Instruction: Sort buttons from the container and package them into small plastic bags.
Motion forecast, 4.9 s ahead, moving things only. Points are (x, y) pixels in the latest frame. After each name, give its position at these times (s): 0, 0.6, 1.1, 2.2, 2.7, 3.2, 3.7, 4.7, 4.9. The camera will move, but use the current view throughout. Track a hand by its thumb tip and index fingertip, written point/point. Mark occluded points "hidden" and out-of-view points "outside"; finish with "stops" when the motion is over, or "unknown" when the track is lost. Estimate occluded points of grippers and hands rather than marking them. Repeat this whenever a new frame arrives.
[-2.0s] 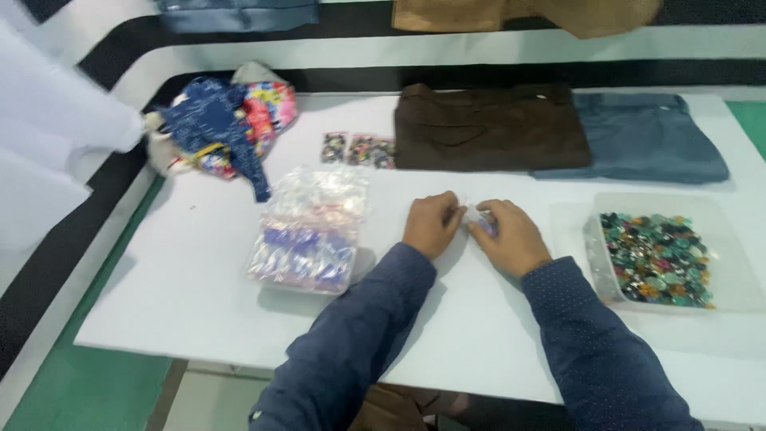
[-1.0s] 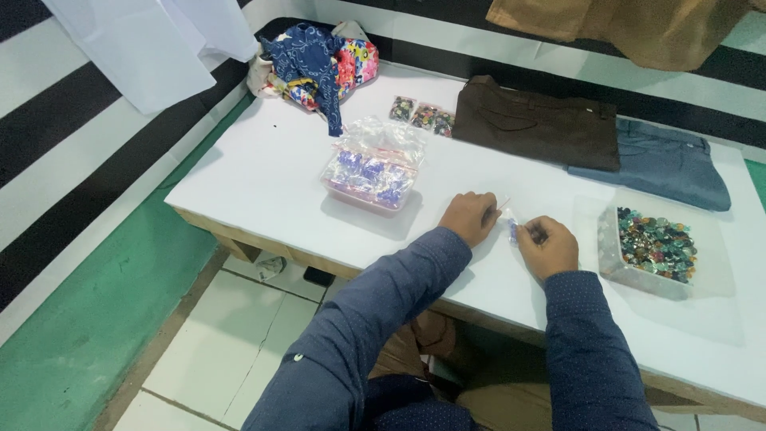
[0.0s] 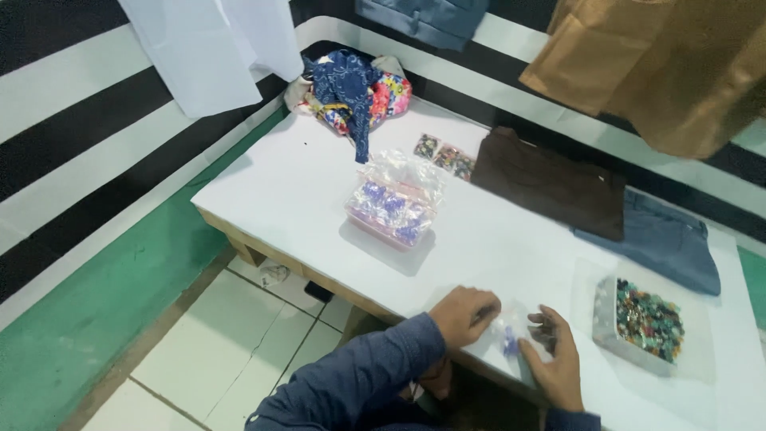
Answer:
small zip bag of purple buttons: (511, 335) (474, 291) (375, 197) (366, 202) (366, 202) hidden hidden hidden hidden
left hand: (494, 316)/(496, 315) (449, 282)/(450, 264) (370, 204)/(363, 188) (524, 286)/(525, 249) (565, 297)/(560, 299) (571, 290)/(578, 294) (563, 292)/(570, 294) stops
right hand: (521, 341)/(540, 308) (483, 284)/(492, 266) (385, 194)/(393, 177) (536, 273)/(549, 256) (562, 327)/(577, 304) (573, 335)/(569, 322) (641, 305)/(633, 288) (640, 327)/(631, 321) (654, 331)/(646, 329)

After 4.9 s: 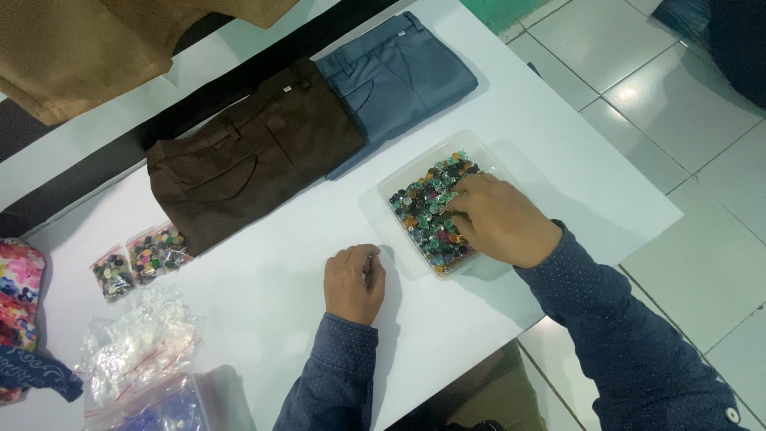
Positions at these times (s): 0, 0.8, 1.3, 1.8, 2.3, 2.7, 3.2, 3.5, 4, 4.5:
purple button: hidden hidden hidden hidden hidden hidden hidden (435, 211) (425, 220) (421, 223)
left hand: (371, 262)/(377, 256) (371, 260)/(380, 254) (372, 260)/(380, 254) (372, 261)/(380, 254) (372, 262)/(379, 255) (372, 262)/(380, 255) (372, 244)/(384, 236) (432, 231)/(434, 207) (421, 229)/(426, 220) (417, 229)/(423, 220)
right hand: (455, 224)/(451, 218) (433, 236)/(426, 235) (451, 252)/(442, 242) (440, 253)/(433, 243) (446, 232)/(436, 225) (428, 230)/(421, 224) (425, 221)/(424, 221) (439, 213)/(433, 216) (452, 236)/(440, 228) (440, 236)/(437, 233)

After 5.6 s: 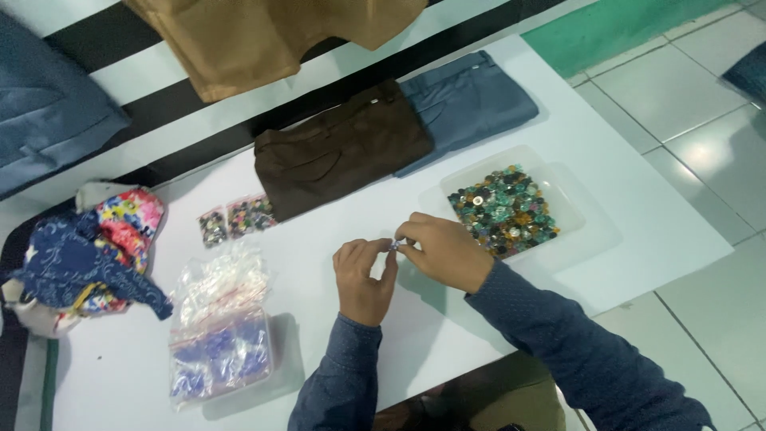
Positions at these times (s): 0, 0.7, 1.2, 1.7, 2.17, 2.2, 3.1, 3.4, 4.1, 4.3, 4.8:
purple button: (393, 244) (361, 257) (367, 252) (367, 252) (367, 252) (367, 252) (367, 252) (367, 252) (367, 252) (367, 252) hidden
purple button: (400, 242) (369, 254) (373, 249) (373, 249) (373, 249) (373, 249) (373, 249) (373, 249) (373, 249) (373, 249) hidden
purple button: hidden hidden hidden hidden hidden hidden (492, 198) (489, 199) (472, 209) (475, 209) (413, 246)
left hand: (389, 252)/(392, 243) (362, 261)/(358, 250) (412, 270)/(419, 261) (467, 221)/(477, 217) (465, 221)/(470, 215) (465, 221)/(471, 215) (493, 205)/(489, 201) (487, 203)/(485, 198) (474, 215)/(476, 204) (469, 219)/(473, 207) (414, 251)/(416, 244)
right hand: (404, 247)/(398, 240) (374, 257)/(371, 243) (432, 314)/(423, 300) (498, 247)/(490, 242) (491, 231)/(496, 234) (493, 229)/(498, 234) (502, 205)/(495, 195) (499, 207)/(491, 193) (496, 238)/(495, 235) (492, 221)/(485, 215) (423, 247)/(412, 240)

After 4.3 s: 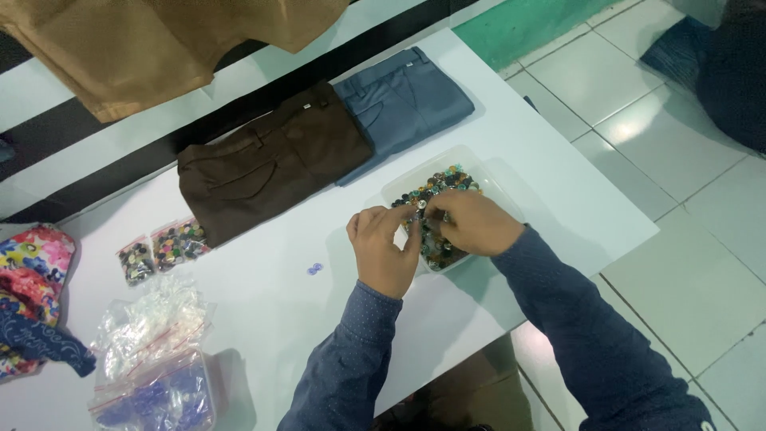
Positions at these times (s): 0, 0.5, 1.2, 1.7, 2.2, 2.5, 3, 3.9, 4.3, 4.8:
purple button: (418, 213) (356, 260) (312, 275) stops
purple button: hidden (363, 255) (318, 272) (327, 271) stops
left hand: (412, 224)/(415, 212) (357, 266)/(358, 259) (309, 286)/(309, 277) (311, 291)/(311, 278) (375, 291)/(387, 279) (424, 269)/(429, 258) (455, 237)/(466, 198) (393, 213)/(406, 187) (388, 216)/(389, 183) (389, 217)/(390, 184)
right hand: (436, 223)/(429, 217) (366, 261)/(355, 254) (318, 278)/(312, 269) (334, 292)/(327, 278) (410, 320)/(407, 323) (414, 331)/(409, 323) (429, 315)/(424, 316) (458, 257)/(446, 245) (419, 220)/(413, 204) (451, 196)/(448, 193)

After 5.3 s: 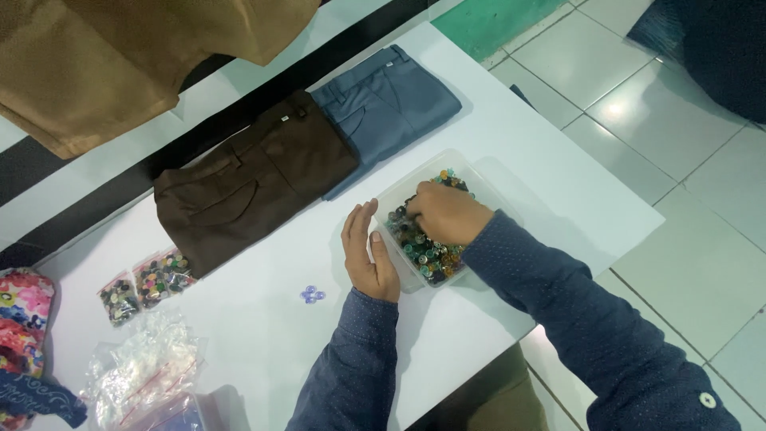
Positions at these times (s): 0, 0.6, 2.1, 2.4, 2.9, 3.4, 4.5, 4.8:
purple button: hidden hidden hidden (415, 204) (411, 214) (397, 221) (378, 247) (334, 292)
purple button: hidden hidden hidden hidden hidden hidden (386, 240) (340, 288)
left hand: (370, 234)/(364, 205) (371, 233)/(368, 205) (374, 237)/(368, 208) (381, 226)/(383, 208) (411, 225)/(411, 210) (402, 229)/(404, 218) (383, 251)/(381, 244) (335, 298)/(332, 293)
right hand: (420, 214)/(416, 210) (418, 213)/(411, 216) (420, 214)/(413, 212) (423, 203)/(418, 200) (416, 217)/(408, 216) (428, 213)/(416, 210) (390, 244)/(384, 239) (344, 290)/(338, 285)

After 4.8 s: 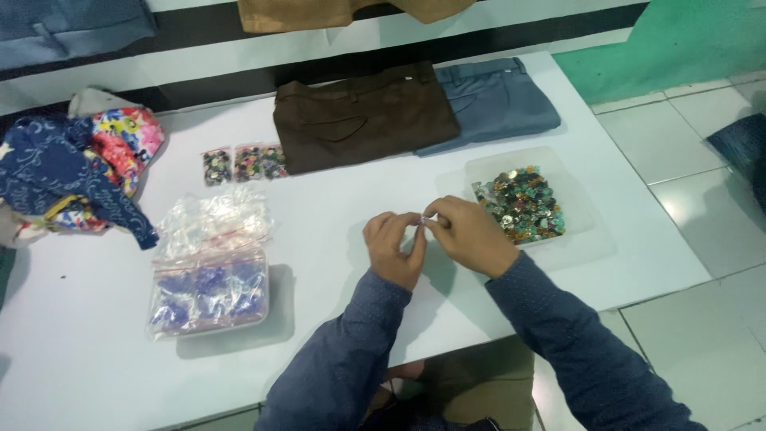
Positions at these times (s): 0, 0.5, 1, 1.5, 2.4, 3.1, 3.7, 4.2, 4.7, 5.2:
purple button: (421, 220) (379, 238) (378, 237) (381, 236) stops
purple button: (427, 219) (385, 235) (390, 235) (392, 233) stops
small button: hidden hidden hidden hidden hidden hidden hidden (540, 175) (528, 175) (493, 173)
left hand: (419, 226)/(421, 219) (382, 243)/(378, 237) (379, 243)/(375, 235) (407, 250)/(409, 240) (478, 219)/(494, 203) (478, 218)/(490, 199) (477, 218)/(489, 199) (500, 205)/(506, 184) (526, 183)/(528, 172) (490, 175)/(498, 174)
right hand: (430, 222)/(425, 217) (393, 241)/(392, 234) (397, 240)/(396, 237) (415, 267)/(414, 264) (495, 197)/(488, 190) (495, 191)/(498, 194) (510, 190)/(513, 192) (542, 179)/(533, 179) (533, 172)/(520, 176) (520, 198)/(499, 186)

